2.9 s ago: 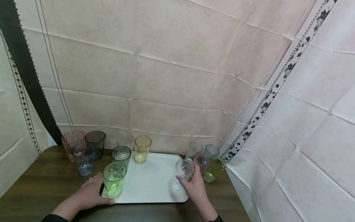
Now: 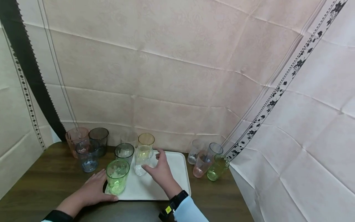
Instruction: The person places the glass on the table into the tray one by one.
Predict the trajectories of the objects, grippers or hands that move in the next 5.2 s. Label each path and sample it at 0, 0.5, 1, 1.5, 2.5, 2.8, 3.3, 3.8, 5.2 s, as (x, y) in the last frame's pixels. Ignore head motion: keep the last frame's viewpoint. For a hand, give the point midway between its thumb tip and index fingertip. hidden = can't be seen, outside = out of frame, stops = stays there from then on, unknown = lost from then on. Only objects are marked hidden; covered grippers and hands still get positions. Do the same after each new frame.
green glass: (218, 168) (218, 168) (218, 168) (218, 168) (218, 168) (219, 169) (220, 172) (218, 178) (156, 177)
right hand: (149, 156) (172, 170) (210, 177) (223, 171) (220, 161) (222, 162) (223, 166) (219, 173) (156, 171)

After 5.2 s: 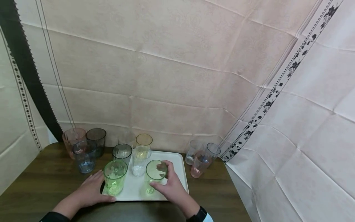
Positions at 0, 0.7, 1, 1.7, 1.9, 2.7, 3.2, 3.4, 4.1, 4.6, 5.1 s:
green glass: (154, 178) (141, 179) stops
right hand: (154, 172) (140, 173) (139, 173) (140, 173) (144, 173) (191, 170) (203, 164) (203, 160) (202, 159) (202, 159) (197, 158)

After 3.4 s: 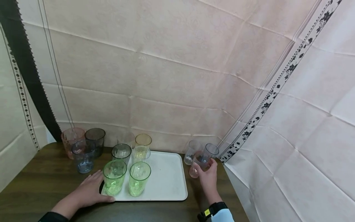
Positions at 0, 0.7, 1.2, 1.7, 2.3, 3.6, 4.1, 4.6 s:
pink glass: (199, 165) (198, 164) (198, 166) (194, 165) (178, 162) (161, 154) (158, 151) (158, 150)
right hand: (201, 160) (200, 159) (201, 160) (195, 159) (180, 155) (162, 147) (160, 144) (159, 143)

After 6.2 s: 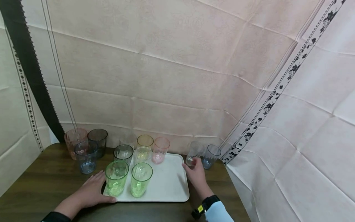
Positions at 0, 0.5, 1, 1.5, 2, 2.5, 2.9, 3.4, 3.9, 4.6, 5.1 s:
blue glass: (211, 157) (211, 157) (210, 156) (211, 156) (211, 157) (211, 161) (207, 164) (202, 168) (192, 166) (173, 165) (163, 164)
right hand: (187, 160) (209, 164) (215, 153) (213, 151) (214, 152) (213, 155) (209, 158) (203, 161) (193, 160) (173, 159) (163, 158)

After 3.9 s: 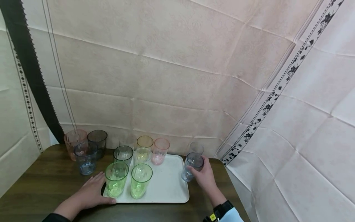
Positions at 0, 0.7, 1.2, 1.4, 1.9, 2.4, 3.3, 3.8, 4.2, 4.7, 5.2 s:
blue glass: (192, 166) (172, 165) (163, 164) stops
clear glass: (196, 149) (196, 149) (196, 149) (196, 149) (196, 149) (196, 149) (196, 149) (194, 154) (194, 154) (194, 154) (194, 157)
right hand: (193, 161) (172, 160) (163, 159) (162, 158) (160, 158) (160, 158) (197, 156) (197, 149) (196, 148) (196, 148) (197, 151)

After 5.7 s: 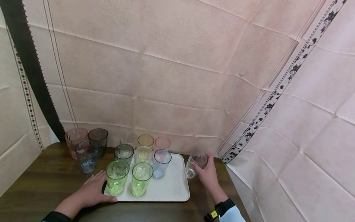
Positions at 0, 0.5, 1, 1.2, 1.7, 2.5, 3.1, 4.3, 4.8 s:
clear glass: (195, 164) (191, 170) (185, 174) (180, 176) (167, 179) (162, 181) stops
right hand: (197, 157) (193, 164) (186, 168) (181, 170) (169, 172) (163, 175) (163, 174) (180, 186) (186, 189)

